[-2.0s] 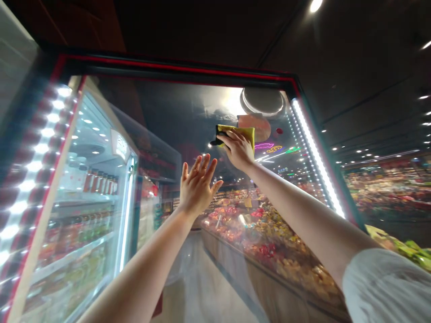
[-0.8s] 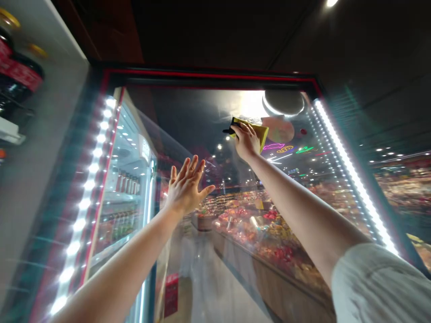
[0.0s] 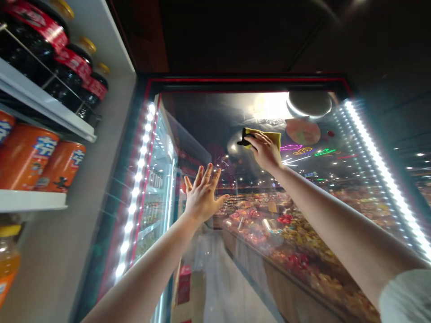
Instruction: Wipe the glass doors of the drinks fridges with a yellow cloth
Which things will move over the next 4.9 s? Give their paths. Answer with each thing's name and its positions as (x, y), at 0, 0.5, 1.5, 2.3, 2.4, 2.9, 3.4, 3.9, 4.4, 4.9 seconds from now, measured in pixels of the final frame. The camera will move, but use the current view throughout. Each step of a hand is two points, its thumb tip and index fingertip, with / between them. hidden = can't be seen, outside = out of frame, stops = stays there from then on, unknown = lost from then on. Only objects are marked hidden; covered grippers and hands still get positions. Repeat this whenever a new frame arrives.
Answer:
yellow cloth with black trim: (262, 141) (252, 143) (219, 149) (196, 150) (195, 145) (179, 146) (179, 156) (186, 162) (207, 160) (222, 166)
left hand: (226, 194)/(221, 169) (220, 208)/(214, 175) (191, 213)/(180, 187) (182, 213)/(169, 187) (180, 212)/(163, 187) (180, 213)/(163, 189) (171, 223)/(156, 200) (158, 196)/(158, 175) (176, 173)/(175, 157) (204, 179)/(203, 157)
right hand: (247, 147)/(239, 139) (237, 149)/(229, 141) (204, 153)/(196, 146) (180, 159)/(172, 153) (179, 150)/(171, 145) (163, 155)/(152, 151) (165, 169)/(154, 165) (172, 170)/(163, 164) (194, 171)/(187, 163) (209, 174)/(203, 166)

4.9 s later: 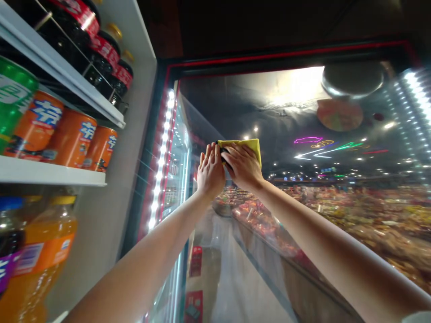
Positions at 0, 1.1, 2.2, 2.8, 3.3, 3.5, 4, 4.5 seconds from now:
yellow cloth with black trim: (240, 153) (308, 145) (336, 152) (375, 154) (409, 143) (385, 145) (404, 152) (407, 155)
left hand: (221, 166)/(221, 144) (263, 161)/(264, 141) (296, 163)/(298, 141) (319, 161)/(323, 139) (334, 164)/(340, 143) (339, 166)/(346, 145) (359, 165)/(365, 144) (364, 166)/(374, 146)
right hand: (227, 161)/(221, 153) (287, 155)/(280, 144) (322, 161)/(313, 150) (350, 161)/(340, 150) (376, 152)/(368, 138) (367, 154)/(358, 141) (387, 159)/(374, 147) (389, 164)/(374, 150)

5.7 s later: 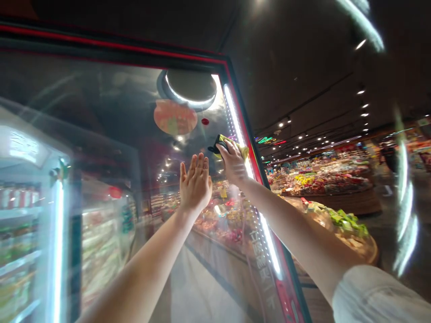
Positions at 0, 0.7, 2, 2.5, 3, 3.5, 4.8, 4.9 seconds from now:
yellow cloth with black trim: (231, 148) (231, 179) (208, 191) (192, 202) (179, 208) (163, 216) (86, 228) (87, 237)
left hand: (208, 177)/(209, 158) (198, 191)/(198, 169) (158, 214)/(158, 188) (136, 223)/(137, 194) (113, 239)/(116, 208) (93, 247)/(87, 219) (6, 286)/(12, 247) outside/(3, 250)
right hand: (226, 162)/(216, 146) (224, 186)/(214, 177) (195, 202)/(183, 193) (177, 211)/(169, 197) (163, 221)/(150, 210) (150, 231)/(133, 218) (75, 244)/(44, 234) (74, 257)/(40, 251)

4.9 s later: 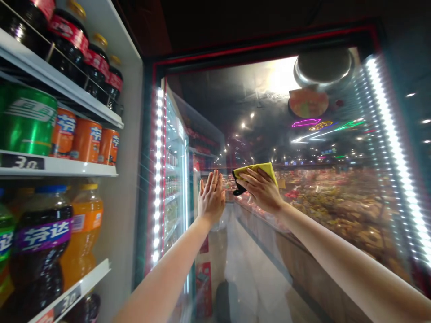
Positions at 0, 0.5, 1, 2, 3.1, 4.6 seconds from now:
yellow cloth with black trim: (255, 177) (243, 180) (234, 180) (215, 180) (188, 185) (208, 212)
left hand: (221, 192)/(222, 173) (211, 194)/(211, 175) (193, 200)/(193, 183) (181, 210)/(178, 192) (170, 229)/(166, 210) (174, 223)/(173, 202)
right hand: (248, 187)/(236, 178) (234, 189)/(224, 180) (222, 189)/(214, 181) (201, 191)/(191, 183) (174, 199)/(165, 196) (195, 222)/(186, 214)

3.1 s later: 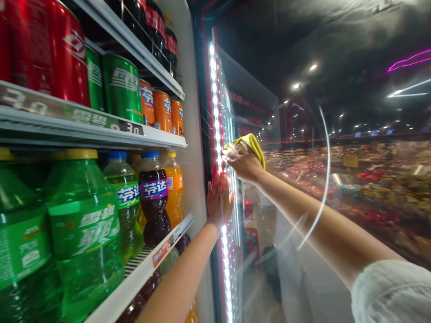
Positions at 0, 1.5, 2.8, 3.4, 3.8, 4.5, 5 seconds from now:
yellow cloth with black trim: (245, 151) (270, 180) (374, 196) (394, 174) outside outside outside
left hand: (231, 192)/(226, 174) (235, 187)/(232, 168) (290, 194)/(295, 169) (318, 192)/(325, 163) (330, 190)/(344, 164) (383, 194)/(416, 164) outside
right hand: (232, 165)/(223, 162) (257, 188)/(246, 179) (336, 196)/(325, 177) (361, 187)/(344, 169) (394, 185)/(378, 164) outside outside

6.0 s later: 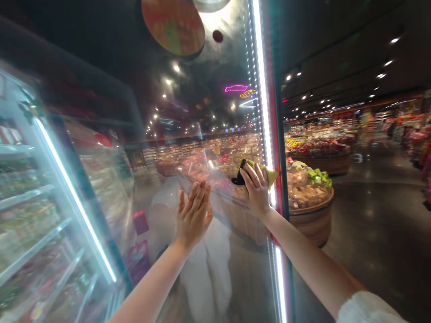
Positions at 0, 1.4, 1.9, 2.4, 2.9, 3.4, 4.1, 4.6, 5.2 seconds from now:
yellow cloth with black trim: (258, 176) (264, 193) (249, 188) (234, 192) (214, 204) (190, 204) (122, 233) (105, 246) (79, 273)
left hand: (207, 205)/(209, 187) (212, 223)/(211, 204) (183, 229)/(176, 209) (158, 235)/(145, 216) (143, 248)/(126, 228) (115, 263)/(93, 242) (79, 283)/(54, 259) (51, 300)/(11, 282) outside
right hand: (246, 179)/(240, 164) (249, 200)/(243, 187) (231, 197)/(227, 183) (217, 201)/(212, 186) (197, 216)/(187, 203) (171, 217)/(158, 204) (106, 252)/(79, 248) (88, 267)/(58, 266) (65, 289)/(16, 299)

